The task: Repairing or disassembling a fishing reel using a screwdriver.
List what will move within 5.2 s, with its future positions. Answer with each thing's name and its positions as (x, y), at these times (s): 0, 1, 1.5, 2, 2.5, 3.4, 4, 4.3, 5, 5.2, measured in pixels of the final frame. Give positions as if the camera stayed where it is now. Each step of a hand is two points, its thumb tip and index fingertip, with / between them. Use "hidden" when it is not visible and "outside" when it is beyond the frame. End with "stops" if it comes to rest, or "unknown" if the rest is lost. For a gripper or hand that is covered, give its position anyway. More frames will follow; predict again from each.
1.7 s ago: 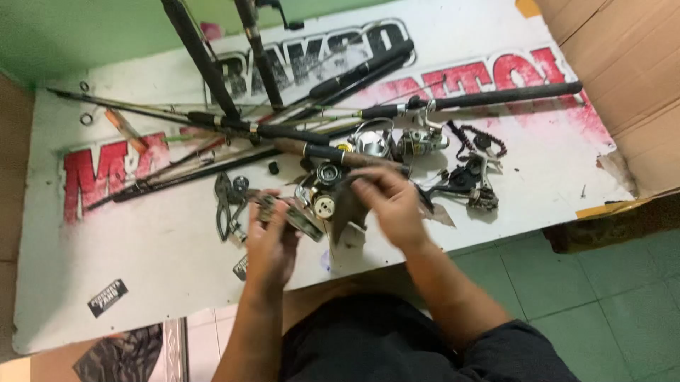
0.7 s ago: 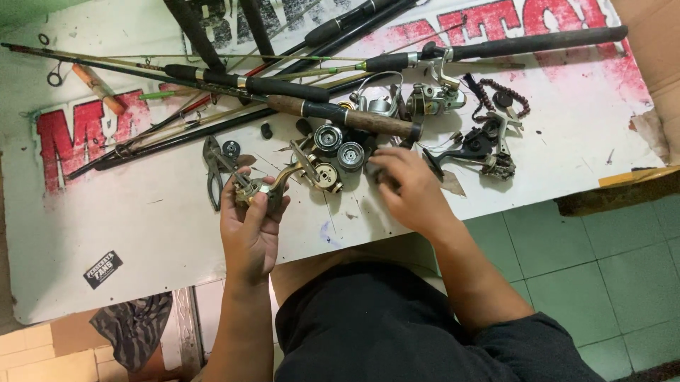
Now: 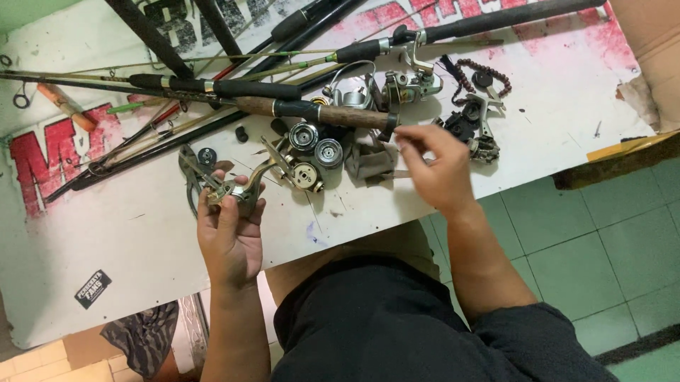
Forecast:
silver fishing reel body: (238, 195) (247, 192) (250, 189) (250, 199) (253, 206) (257, 168) (242, 147) (223, 156) (270, 142) (264, 147)
screwdriver with dark handle: (402, 174) (395, 180) (392, 183) (351, 199) (339, 207) (332, 169) (322, 144) (309, 145) (348, 149) (341, 153)
left hand: (224, 199)/(215, 175) (263, 203)/(231, 174) (250, 196)/(236, 167) (271, 210)/(239, 181) (278, 212)/(244, 185) (282, 179)/(256, 149) (273, 159)/(237, 129) (251, 164)/(221, 136) (292, 154)/(273, 125) (294, 156)/(270, 130)
right hand: (401, 144)/(395, 136) (366, 157)/(379, 149) (390, 176)/(387, 165) (349, 211)/(344, 190) (340, 213)/(333, 203) (333, 172)/(327, 169) (326, 147)/(321, 152) (311, 147)/(303, 147) (350, 148)/(342, 152) (345, 155)/(340, 154)

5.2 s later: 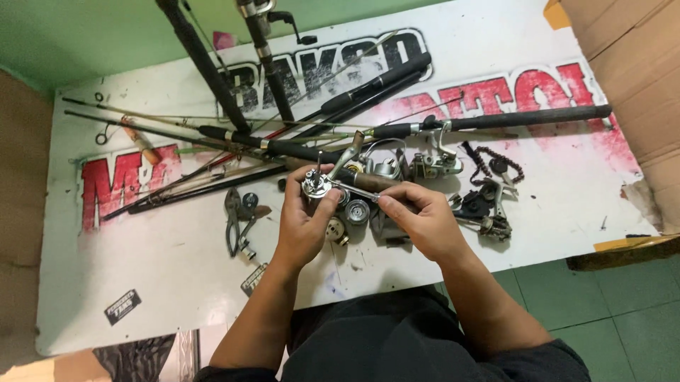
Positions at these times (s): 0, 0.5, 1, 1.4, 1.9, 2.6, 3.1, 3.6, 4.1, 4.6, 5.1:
silver fishing reel body: (318, 185) (310, 192) (310, 189) (306, 192) (305, 194) (305, 192) (307, 192) (306, 196) (303, 198) (300, 198) (294, 195)
screwdriver with dark handle: (380, 198) (374, 204) (376, 201) (368, 202) (368, 206) (365, 203) (364, 204) (364, 205) (364, 208) (364, 202) (361, 202)
left hand: (341, 195)/(325, 172) (331, 193)/(315, 176) (333, 196)/(318, 177) (325, 198)/(313, 177) (323, 197)/(312, 179) (324, 194)/(313, 177) (326, 194)/(315, 178) (324, 194)/(314, 180) (317, 194)/(310, 183) (313, 193)/(308, 181) (306, 190)/(301, 181)
right hand: (383, 200)/(378, 199) (373, 208)/(368, 211) (378, 206)/(370, 207) (372, 208)/(366, 208) (367, 215)/(366, 210) (361, 213)/(364, 204) (359, 214)/(361, 203) (358, 213)/(362, 205) (364, 210)/(358, 204) (363, 198)/(364, 200) (362, 211)/(360, 199)

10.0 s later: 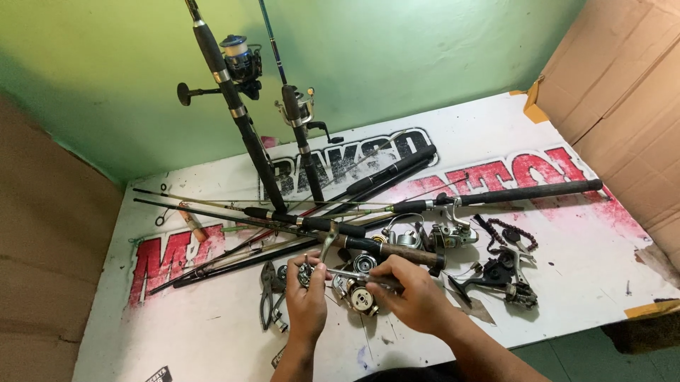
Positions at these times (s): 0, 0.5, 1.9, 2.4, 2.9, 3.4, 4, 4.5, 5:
silver fishing reel body: (308, 274) (306, 274) (307, 275) (308, 274) (305, 261) (299, 255) (305, 262) (315, 268) (311, 267)
screwdriver with dark handle: (371, 278) (371, 277) (370, 280) (371, 283) (394, 258) (382, 274) (375, 274) stops
left hand: (320, 267)/(319, 264) (320, 268)/(318, 263) (320, 270)/(319, 265) (319, 267)/(320, 261) (308, 272)/(296, 237) (313, 267)/(283, 229) (323, 269)/(296, 233) (336, 267)/(319, 250) (321, 273)/(317, 248)
right hand: (369, 288)/(372, 278) (369, 286)/(374, 274) (367, 289)/(370, 276) (367, 292)/(368, 284) (396, 267)/(389, 255) (383, 281)/(379, 269) (376, 281)/(373, 268) stops

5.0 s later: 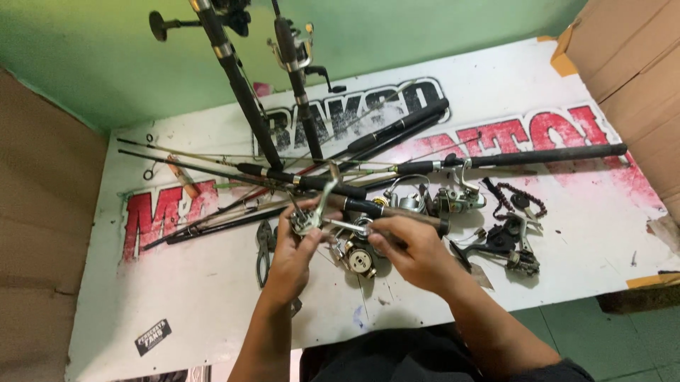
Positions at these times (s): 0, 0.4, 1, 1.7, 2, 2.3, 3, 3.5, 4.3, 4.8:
left hand: (317, 229)/(314, 202) (326, 231)/(316, 212) stops
right hand: (370, 237)/(368, 226) (370, 251)/(361, 237) (364, 247)/(368, 236) (371, 239)/(371, 238) (365, 247)/(368, 237) (370, 241)/(373, 236) (375, 236)/(377, 229) (374, 234)/(375, 229) (370, 242)/(372, 228) (372, 240)/(373, 226)

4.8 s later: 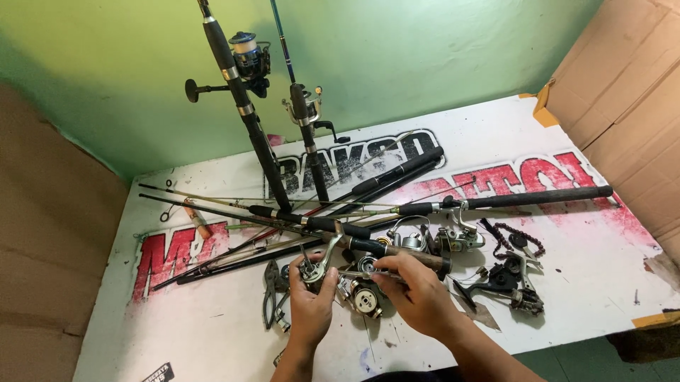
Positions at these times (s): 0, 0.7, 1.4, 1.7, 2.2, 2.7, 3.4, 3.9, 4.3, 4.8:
left hand: (334, 273)/(322, 258) (332, 275)/(321, 259) (331, 273)/(320, 259) (331, 274)/(320, 259) (331, 274)/(319, 257) (329, 275)/(317, 257) (333, 280)/(321, 257) (320, 275)/(296, 250) (323, 268)/(297, 250) (325, 268)/(299, 249)
right hand: (376, 280)/(376, 266) (374, 285)/(375, 273) (375, 285)/(376, 272) (376, 281)/(376, 270) (376, 285)/(373, 274) (372, 290)/(376, 277) (373, 285)/(382, 285) (382, 289)/(381, 281) (384, 287)/(386, 274) (378, 289)/(379, 276)

